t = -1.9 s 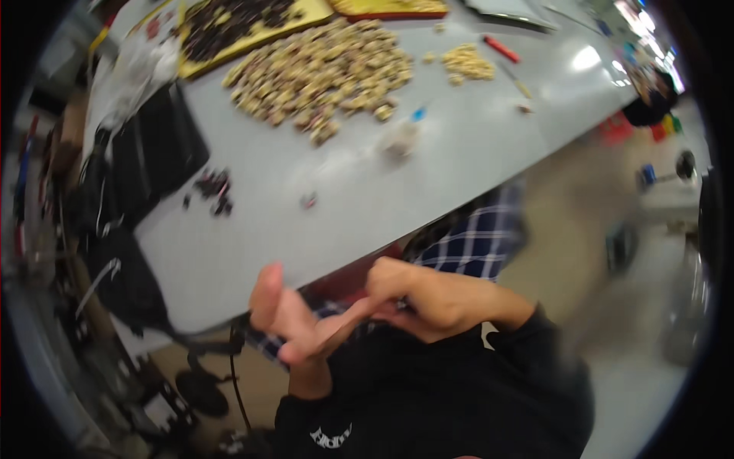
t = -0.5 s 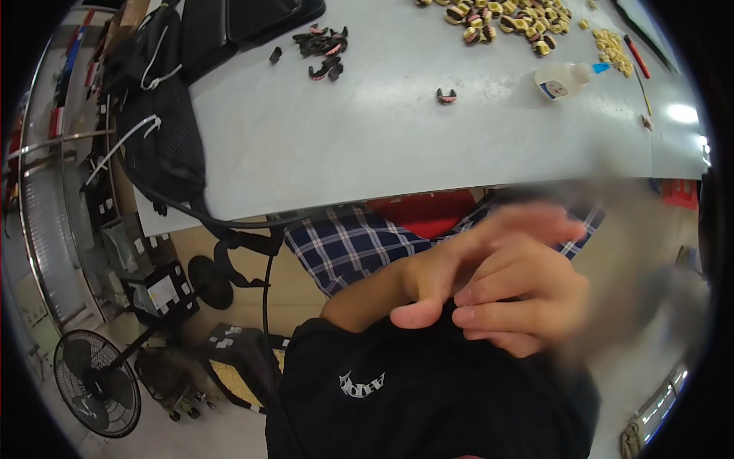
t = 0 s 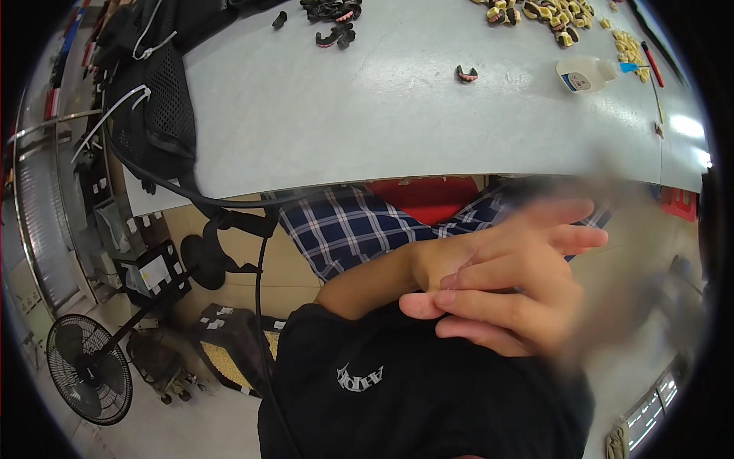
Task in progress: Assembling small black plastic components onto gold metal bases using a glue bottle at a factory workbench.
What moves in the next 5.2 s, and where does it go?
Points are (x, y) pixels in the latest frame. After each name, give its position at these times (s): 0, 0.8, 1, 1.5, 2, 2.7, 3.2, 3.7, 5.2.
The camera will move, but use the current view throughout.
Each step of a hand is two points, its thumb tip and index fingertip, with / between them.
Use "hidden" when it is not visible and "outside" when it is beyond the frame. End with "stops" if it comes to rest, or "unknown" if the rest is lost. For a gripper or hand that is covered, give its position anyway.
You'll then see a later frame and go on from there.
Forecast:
left hand: (528, 243)/(576, 207) (530, 262)/(564, 173) (529, 257)/(558, 163) (474, 321)/(542, 151) (471, 289)/(533, 134) (467, 290)/(500, 111) (469, 310)/(506, 113) (465, 302)/(494, 107) (483, 291)/(490, 107)
right hand: (445, 322)/(454, 288) (446, 322)/(463, 290) (452, 326)/(466, 293) (451, 322)/(454, 307) (450, 317)/(454, 296) (456, 317)/(460, 303) (454, 303)/(467, 298) (457, 309)/(472, 299) (471, 310)/(476, 294)

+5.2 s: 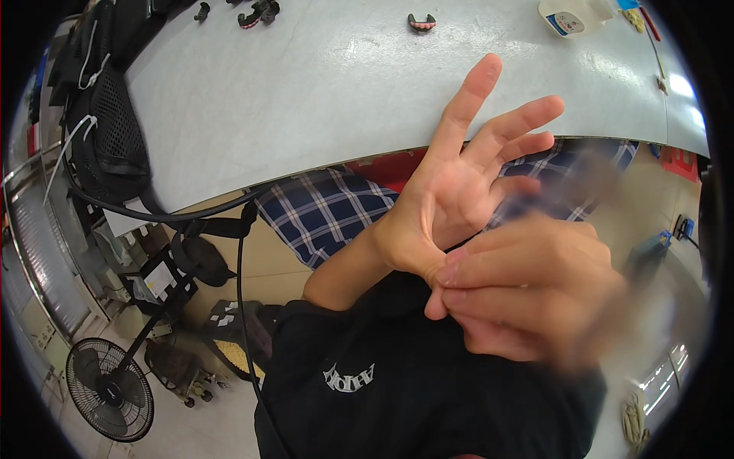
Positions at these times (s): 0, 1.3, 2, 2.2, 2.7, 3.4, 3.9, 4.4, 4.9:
glue bottle with blue nozzle: (577, 14) (574, 13) (618, 39) (627, 47) hidden hidden hidden hidden hidden
curved black and pink plastic piece: (422, 24) hidden hidden (345, 1) (456, 26) (493, 90) (499, 92) (504, 95) (504, 97)
left hand: (462, 305)/(464, 58) (419, 36)/(402, 21) (303, 1)/outside (323, 11)/outside (485, 57)/(437, 13) (529, 139)/(490, 68) unknown
right hand: (458, 313)/(459, 299) (545, 16)/outside (603, 35)/(589, 6) (610, 47)/(594, 10) unknown

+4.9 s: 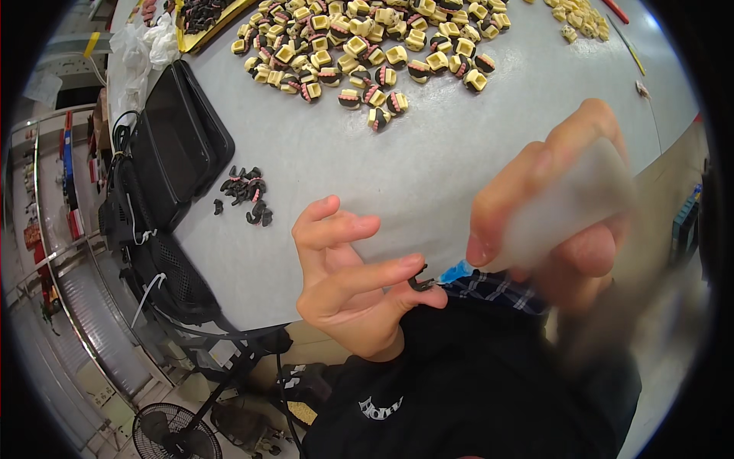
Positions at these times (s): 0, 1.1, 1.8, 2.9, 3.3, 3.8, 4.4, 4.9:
glue bottle with blue nozzle: (556, 207) (580, 171) (528, 134) stops
curved black and pink plastic piece: (419, 281) (406, 281) (390, 265) (427, 327) (430, 331) (457, 282) (454, 278) (402, 135)
pale gold base: hidden hidden hidden (454, 310) (444, 329) (464, 290) (459, 280) (406, 130)
left hand: (454, 300)/(411, 265) (447, 306)/(401, 264) (427, 280)/(385, 253) (447, 340)/(427, 307) (450, 338)/(434, 310) (462, 316)/(440, 288) (458, 277)/(454, 261) (364, 251)/(332, 222)
right hand: (648, 295)/(577, 167) (652, 232)/(594, 102) (536, 148)/(549, 109) (460, 324)/(454, 267) (453, 341)/(438, 280) (462, 298)/(443, 232) (458, 292)/(463, 217) (427, 206)/(457, 130)

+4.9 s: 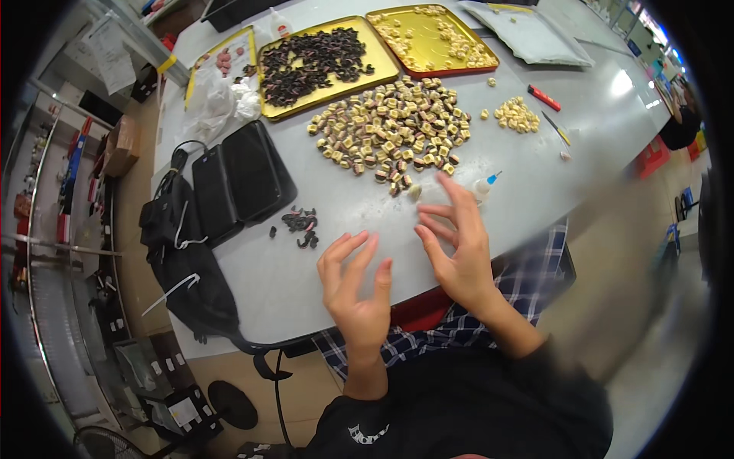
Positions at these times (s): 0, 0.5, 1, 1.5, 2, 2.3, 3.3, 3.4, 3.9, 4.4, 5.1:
glue bottle with blue nozzle: (479, 190) (479, 190) (479, 190) (475, 180) (475, 177) (495, 175) (467, 185) (465, 186) (449, 192) (448, 211) hidden
curved black and pink plastic piece: hidden (315, 235) (316, 239) hidden hidden hidden (346, 272) (342, 272) (397, 262) (395, 271) (396, 272)
left hand: (387, 259)/(371, 237) (311, 248)/(303, 238) (317, 249)/(313, 246) (327, 243)/(321, 242) (313, 232)/(307, 226) (321, 237)/(316, 227) (357, 279)/(340, 255) (355, 280)/(337, 256) (400, 271)/(382, 244) (401, 280)/(382, 251) (405, 281)/(384, 253)
right hand: (424, 235)/(442, 190) (500, 246)/(523, 223) (486, 205)/(506, 176) (466, 186)/(478, 170) (469, 179)/(483, 167) (490, 180)/(500, 163) (495, 187)/(496, 175) (488, 186)/(487, 174) (469, 175)/(443, 177) (463, 191)/(442, 195) unknown

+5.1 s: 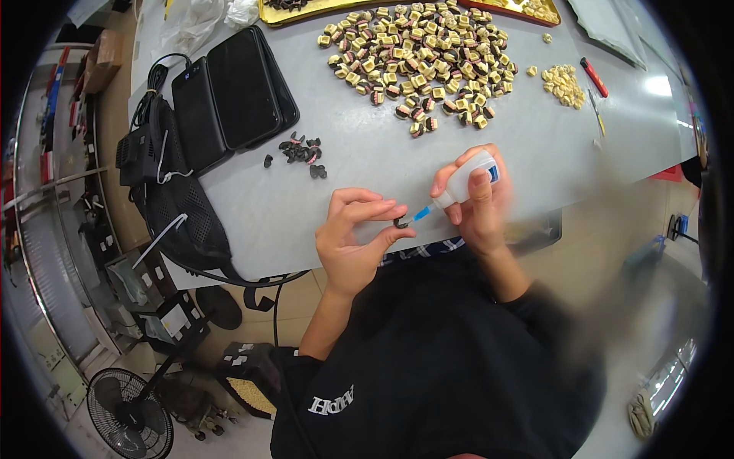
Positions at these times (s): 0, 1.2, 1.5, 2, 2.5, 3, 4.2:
glue bottle with blue nozzle: hidden (470, 180) (471, 177) (518, 157) (495, 150) stops
curved black and pink plastic piece: (399, 223) (400, 221) (398, 222) (393, 221) (382, 219) (381, 219) (405, 255)
pale gold base: hidden hidden hidden hidden hidden (557, 100) (415, 254)
left hand: (406, 232)/(390, 203) (406, 225)/(394, 201) (405, 228)/(390, 202) (402, 233)/(385, 203) (397, 227)/(372, 200) (397, 228)/(374, 201) (413, 255)/(405, 241)

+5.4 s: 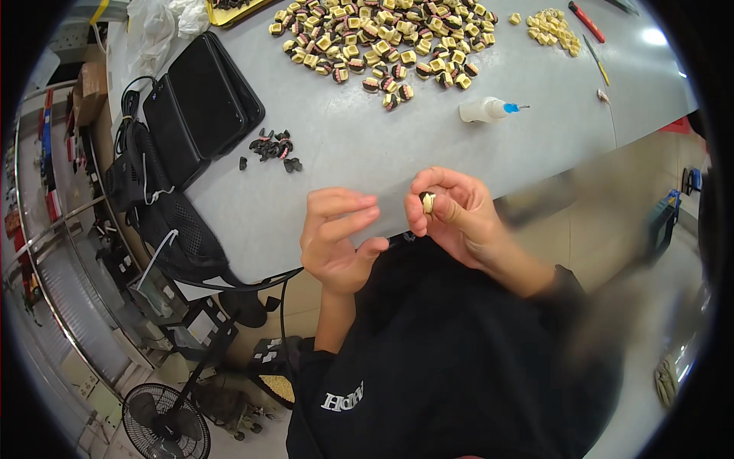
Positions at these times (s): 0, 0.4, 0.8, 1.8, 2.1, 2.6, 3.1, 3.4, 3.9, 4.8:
glue bottle with blue nozzle: (483, 110) (483, 110) (483, 110) (483, 110) (483, 110) (492, 114) (518, 123) (504, 119) (489, 125) (516, 95)
curved black and pink plastic piece: (423, 200) (411, 226) (400, 228) (369, 128) stops
pale gold base: (429, 203) (417, 226) (405, 227) (372, 125) stops
curved black and pink plastic piece: hidden hidden hidden (299, 155) (300, 178) (355, 201) (371, 202) (380, 208) (386, 209) hidden
left hand: (399, 250)/(370, 210) (415, 236)/(404, 219) (398, 220)/(401, 213) (311, 171)/(299, 158) (317, 178)/(303, 177) (350, 207)/(345, 182) (382, 206)/(368, 186) (389, 209)/(378, 194) (395, 208)/(387, 198) (433, 193)/(441, 180)
right hand: (445, 198)/(411, 187) (419, 228)/(408, 174) (406, 229)/(405, 176) (476, 172)/(494, 154) (515, 143)/(545, 123) (496, 114)/(497, 83) (535, 129)/(517, 82) (516, 127)/(498, 75) (490, 131)/(491, 95) (505, 112)/(521, 77)

